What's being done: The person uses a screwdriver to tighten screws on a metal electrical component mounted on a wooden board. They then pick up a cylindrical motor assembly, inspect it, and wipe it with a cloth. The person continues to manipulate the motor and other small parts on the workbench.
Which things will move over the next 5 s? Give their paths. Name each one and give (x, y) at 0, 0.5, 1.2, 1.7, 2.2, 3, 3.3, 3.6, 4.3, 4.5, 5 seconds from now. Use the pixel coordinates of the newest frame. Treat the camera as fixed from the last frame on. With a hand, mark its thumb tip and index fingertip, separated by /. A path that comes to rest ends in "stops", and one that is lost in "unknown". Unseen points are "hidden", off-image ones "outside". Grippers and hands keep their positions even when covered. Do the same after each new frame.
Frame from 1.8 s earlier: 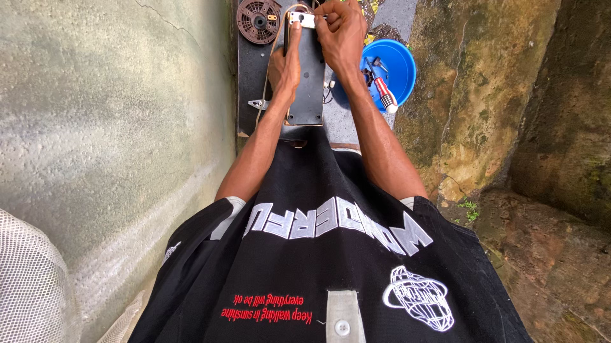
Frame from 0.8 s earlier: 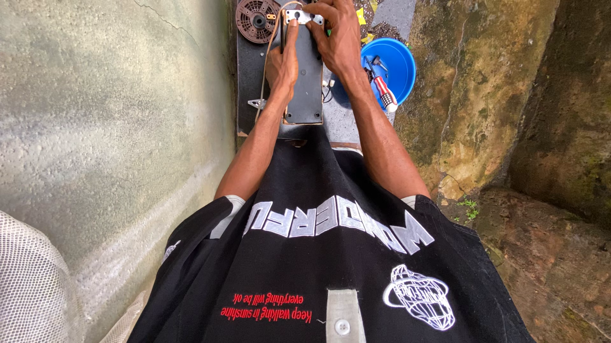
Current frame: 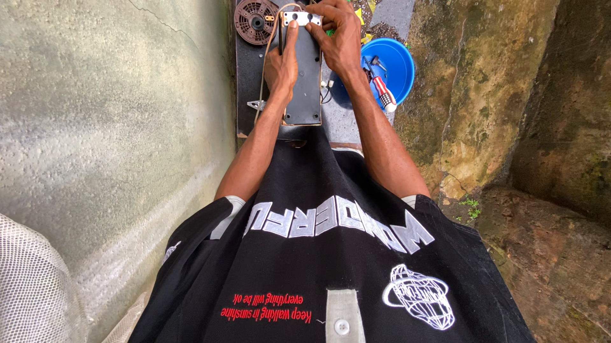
red and white screwdriver: (382, 91) (382, 91) (382, 91) (382, 91) (384, 84) (399, 95) stops
right hand: (308, 25)/(309, 6) (308, 25)/(308, 6) (309, 27)/(310, 9) (370, 44)/(375, 38) (370, 87)/(377, 74) (371, 75)/(375, 78) (369, 77)/(374, 76) (376, 77)/(376, 78) (387, 68)/(378, 62) (374, 72)/(371, 71) (361, 70)/(362, 67)

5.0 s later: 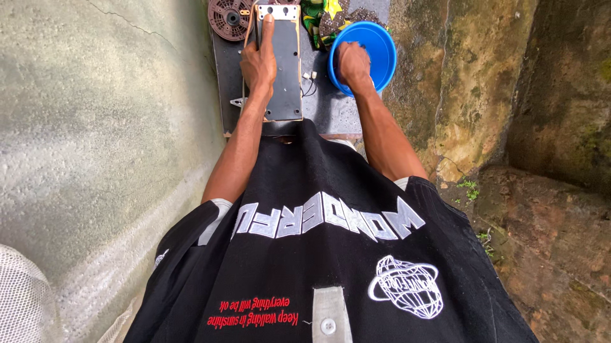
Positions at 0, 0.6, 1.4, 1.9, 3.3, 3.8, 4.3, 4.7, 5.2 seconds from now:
right hand: (344, 56)/(344, 54) (337, 37)/(336, 39) (265, 0)/(267, 6) outside outside/(290, 7) (293, 1)/(297, 5) (321, 5)/outside (313, 2)/outside (295, 12)/(297, 15)

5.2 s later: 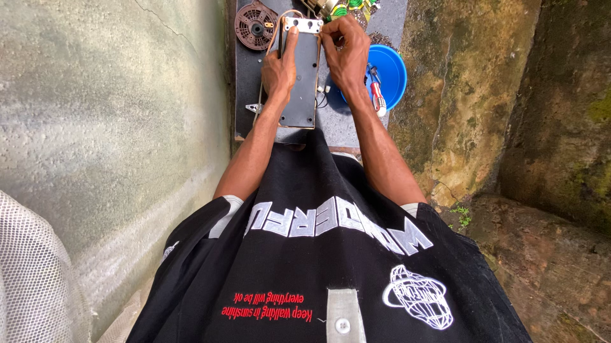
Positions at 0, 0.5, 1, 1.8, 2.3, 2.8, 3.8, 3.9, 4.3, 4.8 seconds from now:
red and white screwdriver: (377, 95) (377, 95) (377, 95) (388, 77) (386, 26) (383, 23) (379, 83) (377, 91) (377, 97) (382, 108)
left hand: (293, 34)/(292, 64) (293, 35)/(294, 64) (294, 35)/(284, 33) (289, 32)/(288, 60) stops
right hand: (324, 30)/(326, 33) (324, 32)/(326, 34) (341, 37)/(341, 33) (388, 72)/(396, 68) (380, 11)/outside (380, 14)/(382, 5) (372, 85)/(379, 81) (367, 85)/(372, 74) (365, 81)/(363, 74) (361, 78)/(357, 74)

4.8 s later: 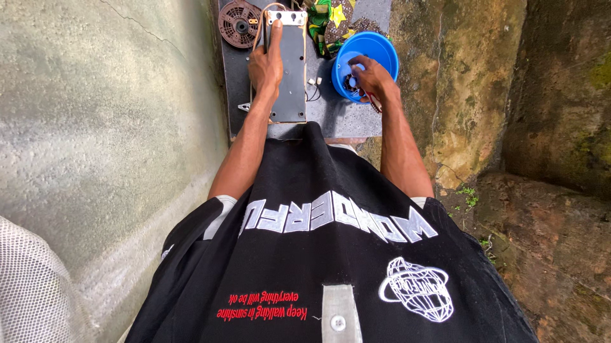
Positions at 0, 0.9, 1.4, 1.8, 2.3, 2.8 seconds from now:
red and white screwdriver: (370, 97) (389, 98) (380, 70) (352, 1) outside (336, 2)
right hand: (353, 68)/(349, 65) (357, 63)/(365, 62) (355, 57)/(374, 32) (354, 11)/outside (339, 1)/outside (334, 9)/outside

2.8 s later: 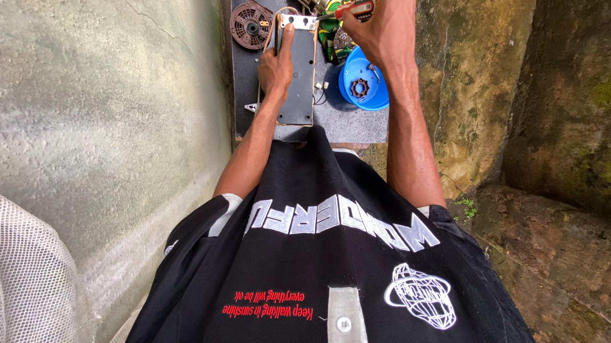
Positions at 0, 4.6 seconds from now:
red and white screwdriver: (353, 10) (332, 9)
right hand: (349, 16)/outside (333, 11)/(343, 7)

